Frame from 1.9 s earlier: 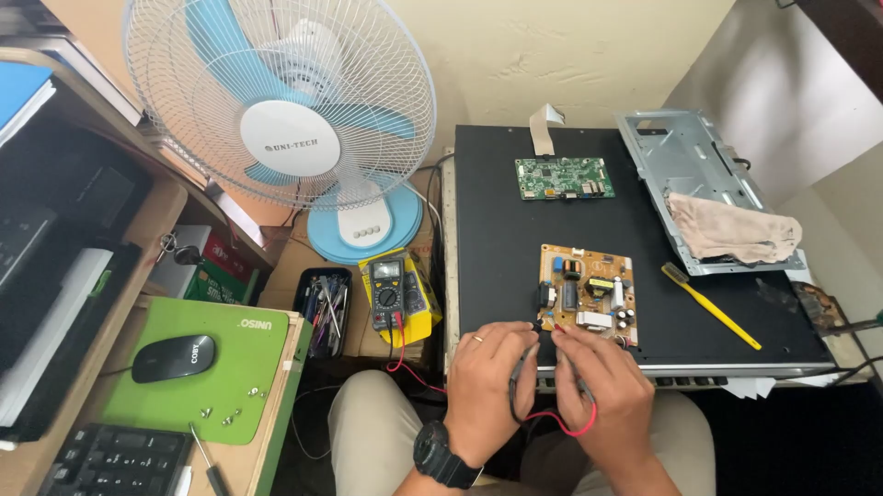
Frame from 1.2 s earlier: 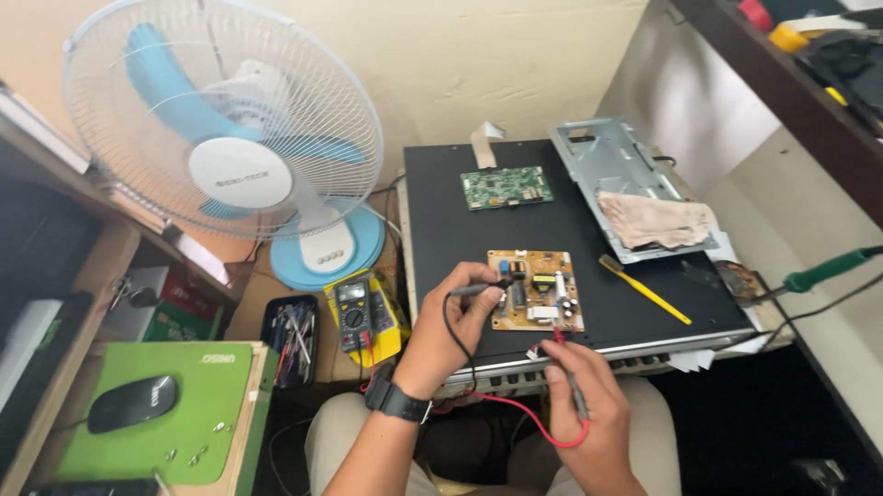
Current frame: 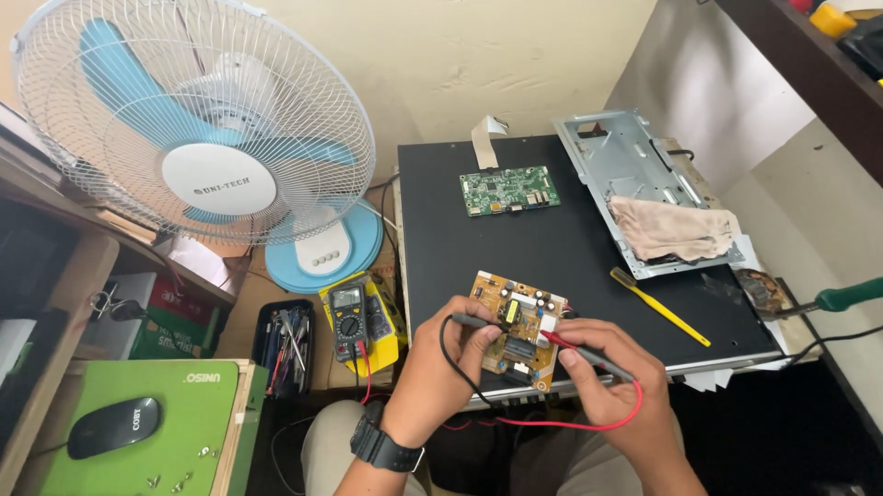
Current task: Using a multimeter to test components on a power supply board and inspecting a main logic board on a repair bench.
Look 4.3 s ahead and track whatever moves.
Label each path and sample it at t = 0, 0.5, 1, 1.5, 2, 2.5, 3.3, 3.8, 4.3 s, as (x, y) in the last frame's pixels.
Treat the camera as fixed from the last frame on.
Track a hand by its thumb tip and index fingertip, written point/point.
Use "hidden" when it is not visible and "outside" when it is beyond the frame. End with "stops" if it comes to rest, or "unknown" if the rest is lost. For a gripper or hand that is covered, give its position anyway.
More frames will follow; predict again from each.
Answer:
red multimeter probe: (590, 357) (576, 355) (575, 349) (569, 338) stops
right hand: (567, 350)/(559, 339) (556, 349)/(550, 347) (554, 346)/(548, 342) (551, 339)/(546, 337) (557, 337)/(552, 335) (557, 334)/(552, 331) stops

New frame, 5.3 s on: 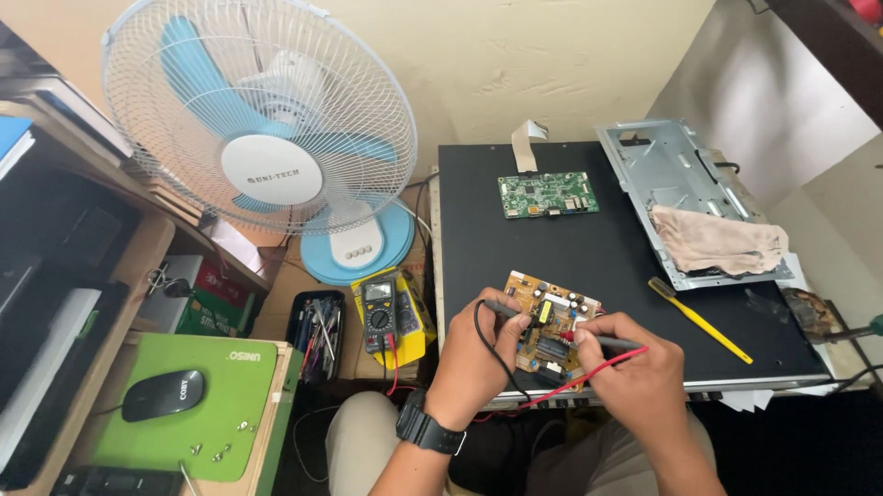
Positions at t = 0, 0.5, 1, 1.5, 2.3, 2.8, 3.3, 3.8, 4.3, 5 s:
black multimeter probe: (502, 309) (506, 308) (505, 308) (506, 310) (507, 309) (505, 309) (506, 310) (429, 316) (353, 349) (393, 309)
left hand: (520, 313)/(518, 318) (523, 313)/(520, 316) (522, 314)/(518, 319) (522, 315)/(520, 317) (522, 316)/(519, 317) (522, 315)/(519, 317) (523, 316)/(518, 318) (457, 307)/(456, 311) (359, 347)/(364, 342) (376, 321)/(379, 326)
right hand: (587, 333)/(583, 339) (586, 336)/(583, 338) (584, 337)/(579, 340) (585, 337)/(582, 340) (588, 338)/(583, 341) (587, 337)/(584, 342) (586, 339)/(583, 343) (597, 332)/(592, 332) (602, 319)/(597, 323) (600, 325)/(594, 326)

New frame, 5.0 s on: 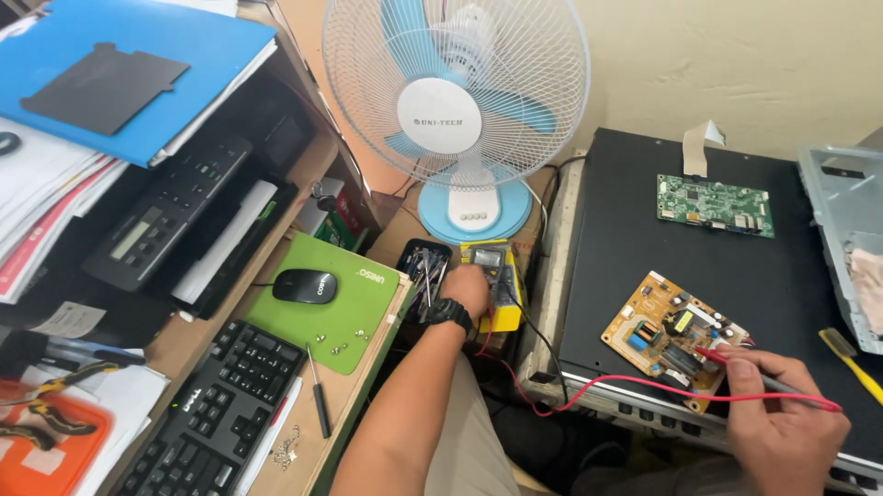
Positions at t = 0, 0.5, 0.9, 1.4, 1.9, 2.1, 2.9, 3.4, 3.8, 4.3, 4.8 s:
red multimeter probe: (763, 379) (761, 376) (759, 387) (754, 388) (752, 387) (752, 387) (749, 383) (747, 384) (745, 382) (752, 383) (756, 386)
black multimeter probe: (494, 280) (486, 265) (551, 302) (640, 329) (642, 328) (645, 328) stops
left hand: (475, 286)/(476, 292) (493, 261)/(494, 270) (552, 293)/(573, 304) (668, 335)/(668, 337) stops
right hand: (743, 357)/(732, 356) (742, 351)/(730, 351) (737, 365)/(723, 359) (732, 367)/(720, 366) (729, 366)/(720, 364) (729, 364)/(720, 362) (726, 362)/(719, 362) (723, 362)/(719, 365) (718, 366)/(718, 364) (731, 367)/(723, 365) (733, 366)/(724, 368)

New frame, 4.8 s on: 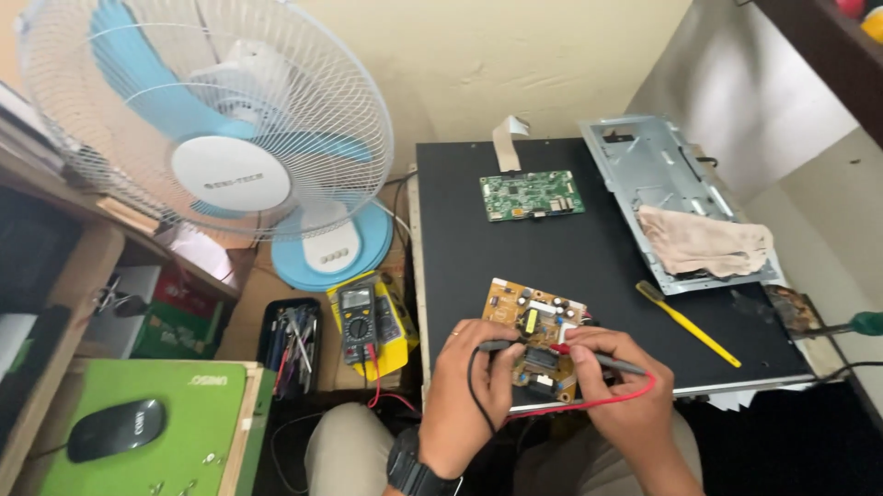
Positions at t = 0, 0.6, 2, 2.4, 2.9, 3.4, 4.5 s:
red multimeter probe: (602, 358) (596, 354) (594, 355) (593, 354) (594, 353) (607, 350) (521, 476)
black multimeter probe: (499, 344) (497, 343) (497, 344) (497, 344) (497, 343) (495, 346) (504, 487)
left hand: (513, 343)/(515, 344) (514, 340)/(515, 341) (512, 341)/(514, 341) (512, 341)/(514, 341) (514, 341)/(514, 340) (515, 344)/(513, 345) (539, 486)/(535, 446)
right hand: (580, 346)/(574, 350) (573, 342)/(569, 347) (571, 342)/(568, 347) (571, 343)/(569, 347) (572, 342)/(568, 346) (584, 335)/(573, 340) outside/(539, 448)

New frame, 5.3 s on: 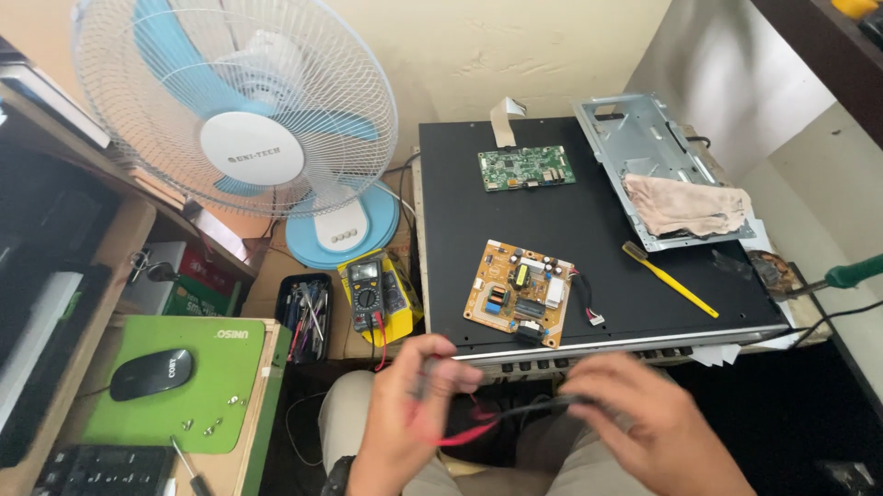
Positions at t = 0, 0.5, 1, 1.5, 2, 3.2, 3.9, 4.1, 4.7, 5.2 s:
tan power supply board: (519, 292) (519, 292) (520, 292) (529, 271) (529, 273) (554, 238) (543, 270) (531, 285) (537, 292) (540, 296)
red multimeter probe: (421, 379) (454, 377) (489, 380) (461, 335) (487, 346) (476, 343) (457, 345) (460, 351) (472, 368) (477, 363)
black multimeter probe: (593, 401) (616, 371) (588, 363) (577, 360) (597, 316) (624, 253) (594, 292) (571, 310) (568, 368) (564, 382)
left hand: (452, 365)/(453, 356) (486, 367)/(498, 348) (514, 367)/(513, 337) (481, 317)/(478, 291) (508, 340)/(505, 323) (501, 337)/(499, 317) (476, 337)/(476, 323) (480, 345)/(478, 330) (495, 357)/(494, 349) (499, 358)/(496, 354)
right hand: (575, 409)/(563, 396) (593, 363)/(605, 368) (569, 351)/(558, 340) (547, 346)/(545, 311) (567, 314)/(560, 300) (587, 249)/(584, 248) (567, 293)/(562, 292) (578, 315)/(549, 314) (549, 354)/(548, 331) (541, 355)/(532, 357)

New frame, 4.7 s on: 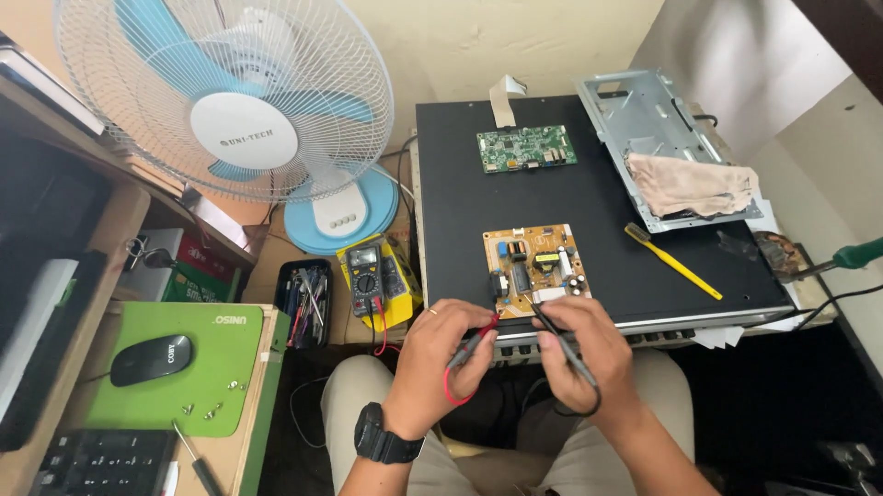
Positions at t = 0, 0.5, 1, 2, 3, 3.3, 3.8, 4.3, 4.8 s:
right hand: (547, 331)/(546, 309) (539, 333)/(530, 335) (536, 333)/(530, 333) (534, 325)/(525, 330) (533, 320)/(526, 324) stops

